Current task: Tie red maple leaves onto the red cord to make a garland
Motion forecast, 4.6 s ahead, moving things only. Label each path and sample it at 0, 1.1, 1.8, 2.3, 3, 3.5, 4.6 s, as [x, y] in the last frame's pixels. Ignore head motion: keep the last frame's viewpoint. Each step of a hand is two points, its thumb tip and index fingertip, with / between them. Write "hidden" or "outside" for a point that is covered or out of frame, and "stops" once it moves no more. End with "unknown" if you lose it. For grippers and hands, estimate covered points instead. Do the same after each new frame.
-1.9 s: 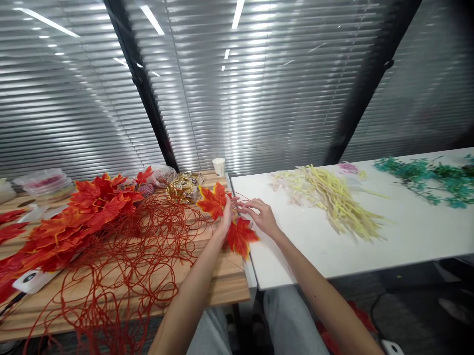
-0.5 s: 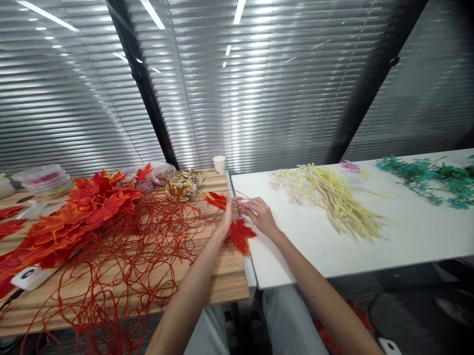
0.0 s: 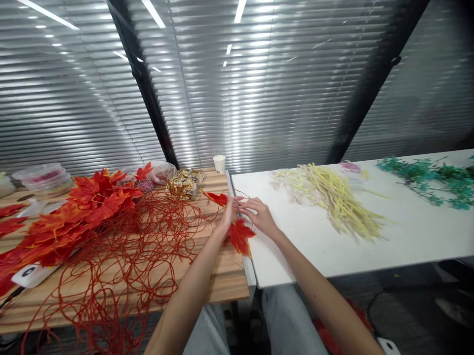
pair of red maple leaves: [234, 221] [236, 222] [237, 221] [237, 220] [244, 200] [245, 201] [247, 205]
left hand: [228, 194]/[244, 197] [229, 195]/[251, 199] [229, 195]/[247, 198] [233, 195]/[247, 199] [247, 202]/[243, 204] stops
right hand: [242, 210]/[239, 210] [242, 211]/[239, 212] [241, 212]/[238, 212] [242, 210]/[240, 211] [250, 202]/[249, 201] stops

